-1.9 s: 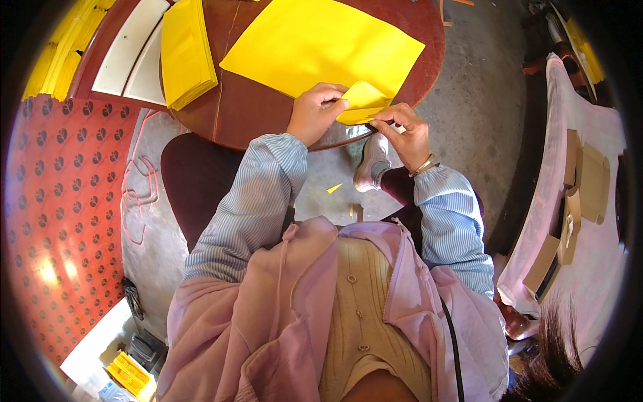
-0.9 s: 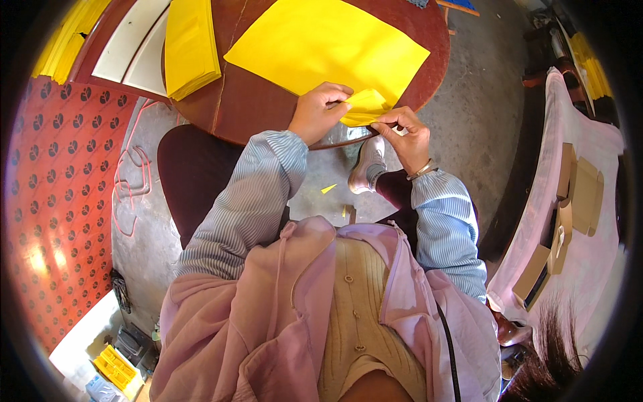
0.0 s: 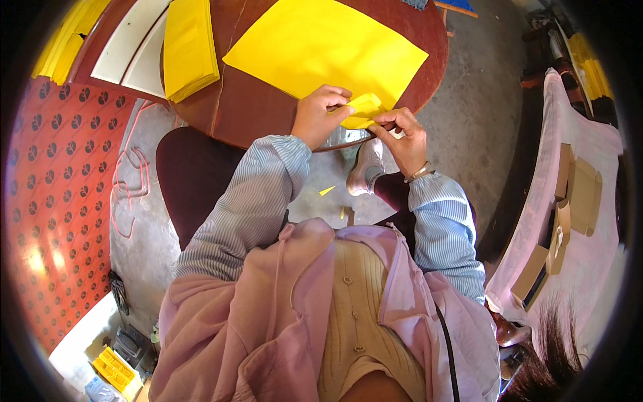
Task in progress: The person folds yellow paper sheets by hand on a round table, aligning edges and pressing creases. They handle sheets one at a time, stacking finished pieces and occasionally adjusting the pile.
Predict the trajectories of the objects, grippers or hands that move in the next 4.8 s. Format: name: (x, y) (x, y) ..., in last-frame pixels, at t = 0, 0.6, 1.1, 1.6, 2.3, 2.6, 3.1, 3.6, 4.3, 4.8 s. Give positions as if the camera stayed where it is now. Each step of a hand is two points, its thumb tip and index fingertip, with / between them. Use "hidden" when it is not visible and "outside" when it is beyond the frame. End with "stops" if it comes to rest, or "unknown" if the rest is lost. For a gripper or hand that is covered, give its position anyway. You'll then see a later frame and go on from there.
left hand: (350, 110)/(347, 105) (349, 110)/(346, 104) (349, 119)/(351, 109) (349, 107)/(348, 104) (343, 125)/(355, 110) (346, 126)/(355, 111) (352, 123)/(353, 112) (351, 109)/(347, 104) stops

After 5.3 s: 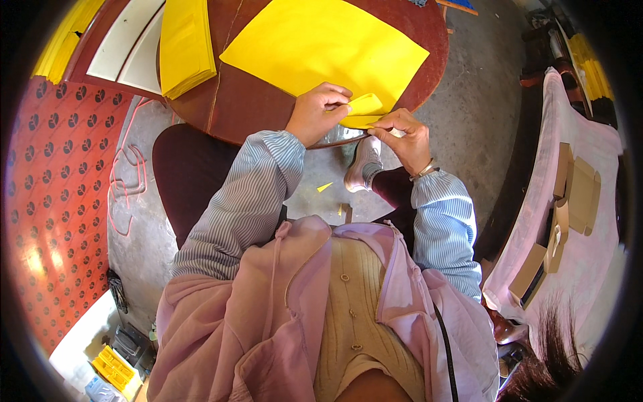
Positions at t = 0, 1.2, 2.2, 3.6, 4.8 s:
yellow paper sheet: (327, 53) (326, 54) (324, 60) (327, 63) (329, 68)
left hand: (347, 109)/(348, 104) (346, 124)/(351, 111) (378, 118)/(377, 106) (251, 103)/(256, 66) (253, 70)/(233, 39)
right hand: (373, 132)/(375, 124) (372, 128)/(375, 122) (397, 115)/(395, 106) (411, 107)/(403, 99) (404, 101)/(422, 82)

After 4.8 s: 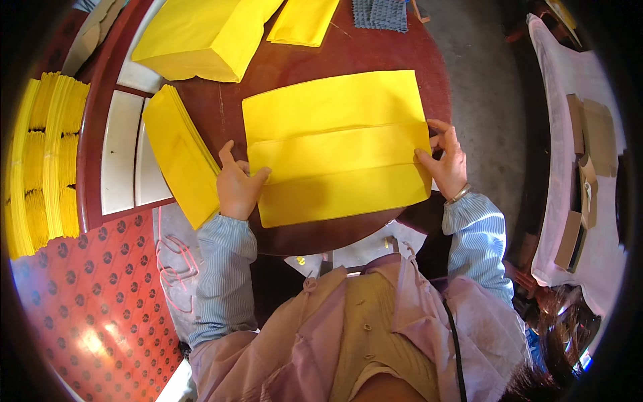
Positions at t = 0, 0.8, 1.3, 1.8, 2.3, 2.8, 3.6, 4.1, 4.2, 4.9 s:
yellow paper sheet: (338, 147) (344, 146) (340, 140) (341, 139) (326, 133) (291, 121) (348, 155) (359, 160) (357, 158) (351, 164)
left hand: (266, 170)/(230, 142) (307, 153)/(288, 130) (330, 145)/(295, 120) (304, 153)/(267, 132) (314, 145)/(312, 142) (265, 128)/(250, 105) (333, 117)/(348, 115) (344, 121)/(357, 100) (348, 125)/(366, 100) (299, 202)/(306, 179)
right hand: (418, 152)/(430, 123) (419, 145)/(428, 116) (338, 151)/(337, 121) (408, 138)/(412, 111) (390, 139)/(399, 109) unknown

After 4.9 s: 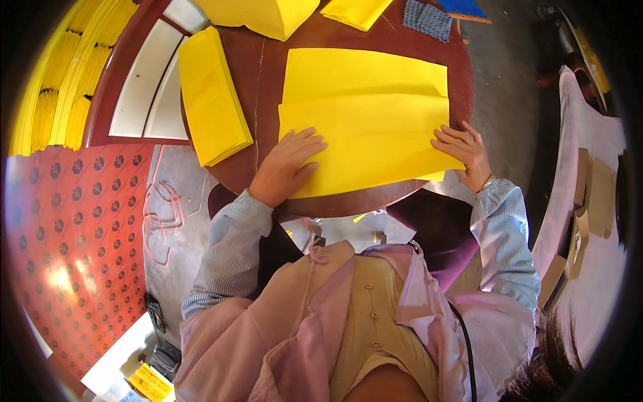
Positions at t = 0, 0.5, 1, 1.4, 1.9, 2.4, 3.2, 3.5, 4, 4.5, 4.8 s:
yellow paper sheet: (370, 143) (364, 126) (367, 130) (365, 128) (366, 127) (365, 133) (363, 135) (364, 132) (369, 128) (368, 118) (369, 116)
left hand: (312, 164)/(325, 144) (303, 159)/(283, 127) (303, 155)/(272, 118) (299, 149)/(267, 118) (293, 141)/(261, 120) (294, 144)/(264, 116) (298, 145)/(279, 114) (294, 136)/(300, 114) (341, 128)/(324, 100) (342, 122)/(320, 95) (341, 112)/(320, 86)
right hand: (445, 157)/(436, 141) (449, 136)/(448, 130) (442, 139)/(453, 114) (440, 143)/(457, 105) (447, 138)/(457, 110) (450, 143)/(462, 115) (447, 141)/(460, 119) (443, 140)/(456, 117) (441, 138)/(453, 116) (368, 141)/(369, 112) (422, 125)/(423, 97)

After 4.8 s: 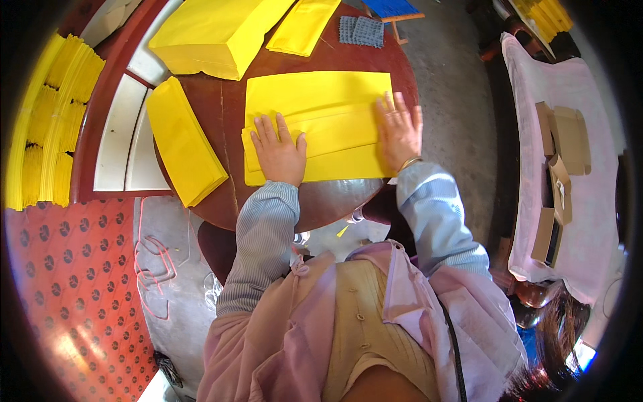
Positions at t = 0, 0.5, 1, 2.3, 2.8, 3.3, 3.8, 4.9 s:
left hand: (301, 135)/(277, 115) (280, 146)/(274, 124) (280, 145)/(278, 125) (293, 176)/(291, 164) (292, 171)/(286, 167) (296, 169)/(290, 163) (285, 172)/(287, 165) (300, 163)/(295, 159)
right hand: (376, 128)/(370, 103) (333, 137)/(330, 114) (360, 127)/(359, 107) (345, 153)/(343, 143) (325, 162)/(323, 153) (332, 154)/(335, 150) (349, 156)/(348, 150) (383, 148)/(384, 145)

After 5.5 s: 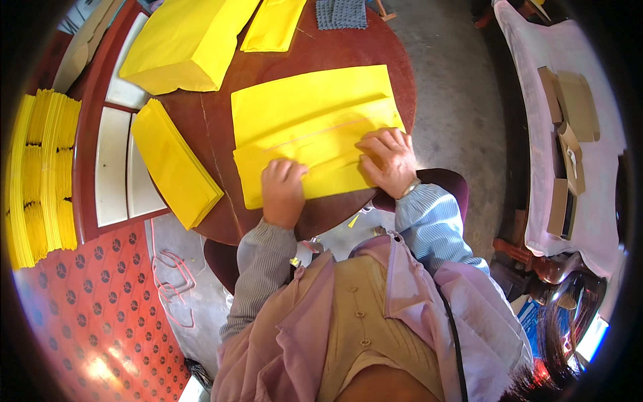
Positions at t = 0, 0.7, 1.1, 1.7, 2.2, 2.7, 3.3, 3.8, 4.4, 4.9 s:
yellow paper sheet: (321, 139) (317, 146) (320, 146) (318, 148) (322, 142) (323, 140) (320, 138) (318, 144) (319, 139) (333, 164)
left hand: (296, 177)/(304, 170) (272, 190)/(268, 170) (307, 180)/(313, 162) (301, 188)/(303, 171) (286, 170)/(274, 175) (298, 160)/(281, 129) (308, 154)/(285, 127) (289, 165)/(249, 142) (291, 186)/(280, 174) (317, 168)/(316, 151)
right hand: (367, 158)/(363, 145) (391, 142)/(391, 129) (394, 143)/(394, 130) (368, 155)/(365, 147) (390, 150)/(391, 143) (392, 147)/(393, 134) (316, 152)/(315, 117) (363, 134)/(371, 100) (371, 100)/(372, 94) (404, 133)/(385, 122)

